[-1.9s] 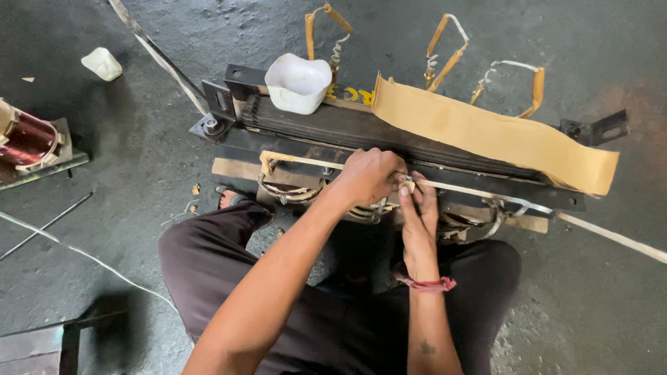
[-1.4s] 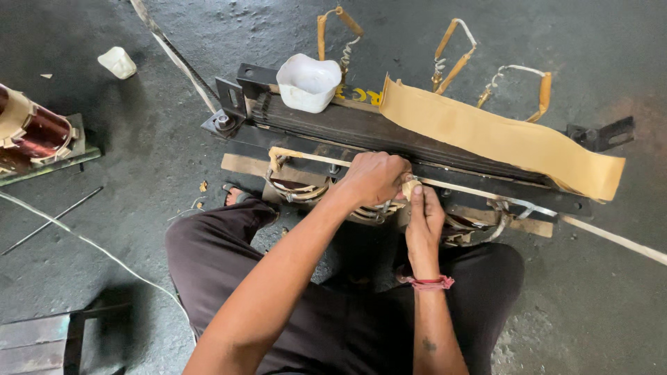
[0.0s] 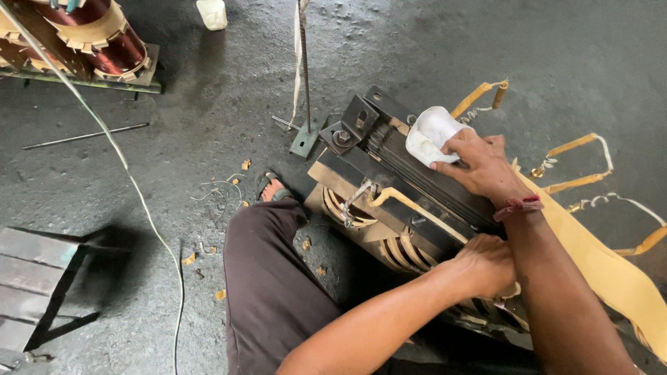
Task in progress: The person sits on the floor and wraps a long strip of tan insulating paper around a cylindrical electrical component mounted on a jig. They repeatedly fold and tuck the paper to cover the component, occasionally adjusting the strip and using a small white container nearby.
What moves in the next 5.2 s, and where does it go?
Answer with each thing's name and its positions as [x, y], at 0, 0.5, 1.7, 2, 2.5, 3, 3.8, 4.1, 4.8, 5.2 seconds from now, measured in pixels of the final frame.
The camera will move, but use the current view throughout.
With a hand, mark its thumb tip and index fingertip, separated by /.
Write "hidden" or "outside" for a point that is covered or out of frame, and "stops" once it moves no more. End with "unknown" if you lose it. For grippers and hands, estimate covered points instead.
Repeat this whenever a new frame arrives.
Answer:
long tan paper strip: [599, 260] [599, 260] [599, 260] [599, 260] [599, 260] [599, 260] [599, 260] [575, 257] [621, 258] [436, 289]
short tan paper wrap: [511, 291] [498, 278] [530, 270] [521, 276] [505, 267] [500, 267] [492, 266] stops
left hand: [509, 280]/[507, 273] [488, 266]/[497, 265] [493, 285]/[520, 267] [489, 271]/[498, 261] [483, 268]/[485, 257] [484, 276]/[500, 263] [523, 234]/[512, 226] [479, 222]/[476, 221] [637, 290]/outside [458, 295]/[453, 251]
right hand: [433, 169]/[444, 152] [479, 305]/[522, 293] [514, 261]/[516, 257] [540, 293]/[539, 290] [507, 266]/[490, 262] [510, 290]/[495, 290] [443, 328]/[446, 331] [427, 337]/[434, 342] outside [420, 331]/[437, 304]

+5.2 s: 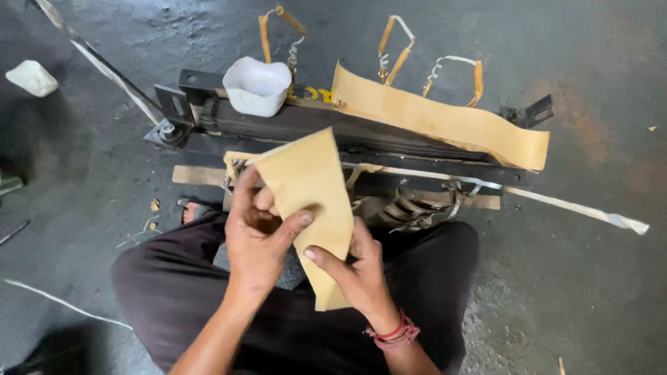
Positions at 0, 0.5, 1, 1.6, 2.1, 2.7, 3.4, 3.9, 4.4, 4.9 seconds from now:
long tan paper strip: [313, 208] [349, 209] [388, 205] [351, 182] [354, 194] [341, 211] [348, 229] [323, 138] [347, 182] [373, 164]
left hand: [303, 201]/[279, 165] [335, 232]/[331, 208] [350, 238]/[351, 178] [351, 231]/[329, 131] [355, 180]/[372, 162] [354, 164]/[372, 171] [354, 185]/[368, 193] [193, 46]/[243, 60] [323, 95]/[359, 93] [345, 162]/[375, 155]
right hand: [312, 252]/[324, 221] [348, 230]/[378, 196] [377, 211]/[415, 149] [361, 161]/[387, 97] [364, 138]/[395, 77] [379, 112]/[407, 60] [356, 157]/[387, 83] [328, 236]/[334, 212] [395, 101]/[461, 17] outside

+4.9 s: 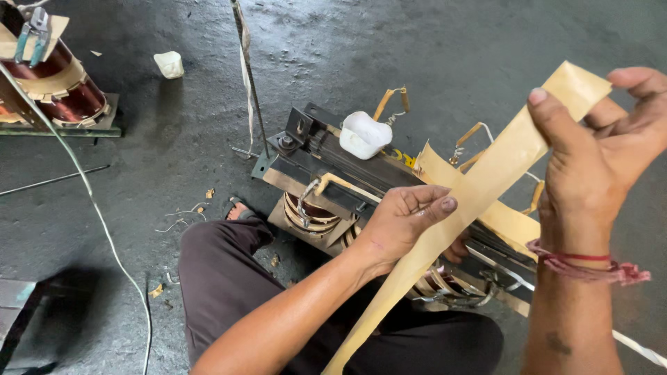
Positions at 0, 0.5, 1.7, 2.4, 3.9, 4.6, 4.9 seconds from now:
long tan paper strip: [453, 214] [466, 214] hidden [454, 281] [353, 267] [345, 278] [344, 279]
left hand: [451, 198]/[469, 203] [439, 223]/[456, 204] [378, 312]/[370, 313] [417, 256]/[425, 255] [366, 252]/[369, 248] [364, 256]/[365, 254] [360, 245]/[362, 249]
right hand: [531, 107]/[606, 85] [578, 94]/[591, 95] [447, 291]/[461, 287] [457, 289]/[491, 278] [431, 238]/[436, 233] [423, 232]/[456, 210] [405, 193]/[426, 161]

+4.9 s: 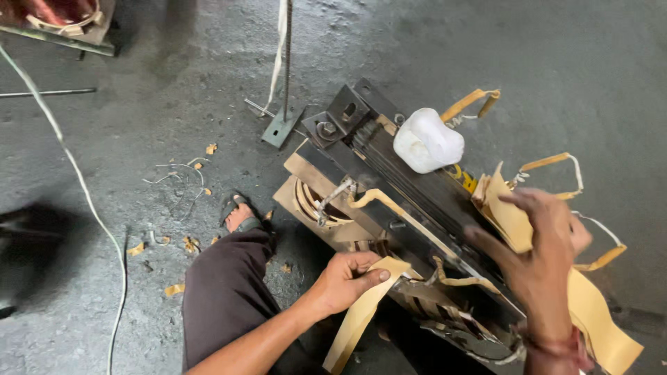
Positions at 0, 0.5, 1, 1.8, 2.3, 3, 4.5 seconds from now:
long tan paper strip: [360, 312] [359, 298] [358, 301] [432, 356] outside [407, 350] [386, 246]
left hand: [386, 273]/[386, 276] [388, 266]/[393, 266] [381, 254]/[395, 254] [437, 334]/[447, 324] [466, 370]/[475, 359] [415, 312]/[434, 304] [409, 193]/[416, 164]
right hand: [467, 230]/[507, 194] [417, 177]/[427, 165] [415, 179]/[430, 153] outside/[468, 352] outside/[493, 352] [449, 331]/[466, 292] [387, 222]/[375, 228]

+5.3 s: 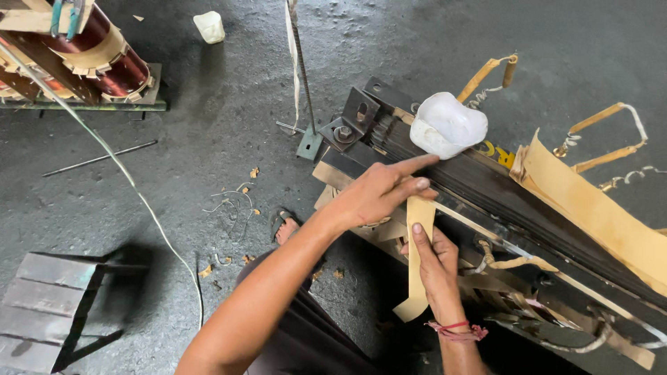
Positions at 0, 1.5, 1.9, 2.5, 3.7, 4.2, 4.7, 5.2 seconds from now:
long tan paper strip: [418, 255] [417, 237] [417, 270] [421, 280] [478, 209] [518, 268] [494, 209] [445, 251]
left hand: [423, 190]/[438, 159] [429, 185]/[407, 199] [406, 210]/[415, 210] [399, 198]/[426, 194] [431, 197]/[407, 200] [433, 205]/[418, 204] [427, 197]/[410, 201] [430, 236]/[418, 212]
right hand: [417, 227]/[407, 230] [402, 258]/[426, 247] [406, 248]/[432, 224] [418, 240]/[407, 241] [409, 237]/[424, 222] [538, 288]/[513, 285] [423, 237]/[436, 223] [422, 328]/[437, 317]

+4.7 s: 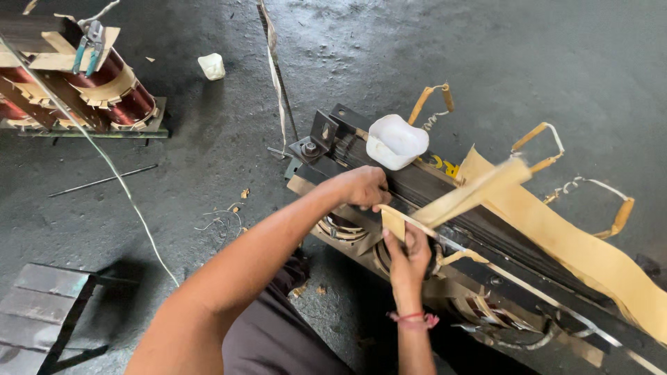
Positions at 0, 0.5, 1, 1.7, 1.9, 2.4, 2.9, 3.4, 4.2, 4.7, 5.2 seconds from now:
long tan paper strip: [448, 206] [411, 248] [399, 274] [397, 304] [403, 304] [396, 293] [397, 280] [387, 294] [380, 278] [381, 284] [392, 290]
left hand: [391, 199]/[378, 203] [395, 233]/[386, 213] [403, 292]/[406, 300] [388, 234]/[395, 241] [395, 218]/[395, 227] outside [376, 233]/[379, 224] [393, 225]/[388, 236] [385, 216]/[381, 224] [384, 215]/[384, 221] [384, 219]/[385, 227]
right hand: [388, 233]/[400, 221] [394, 322]/[407, 312] [426, 346]/[432, 333] outside outside outside [395, 351]/[385, 361] [403, 187]/[418, 171] [428, 185]/[432, 187] [425, 242]/[431, 234] [432, 281]/[450, 255]

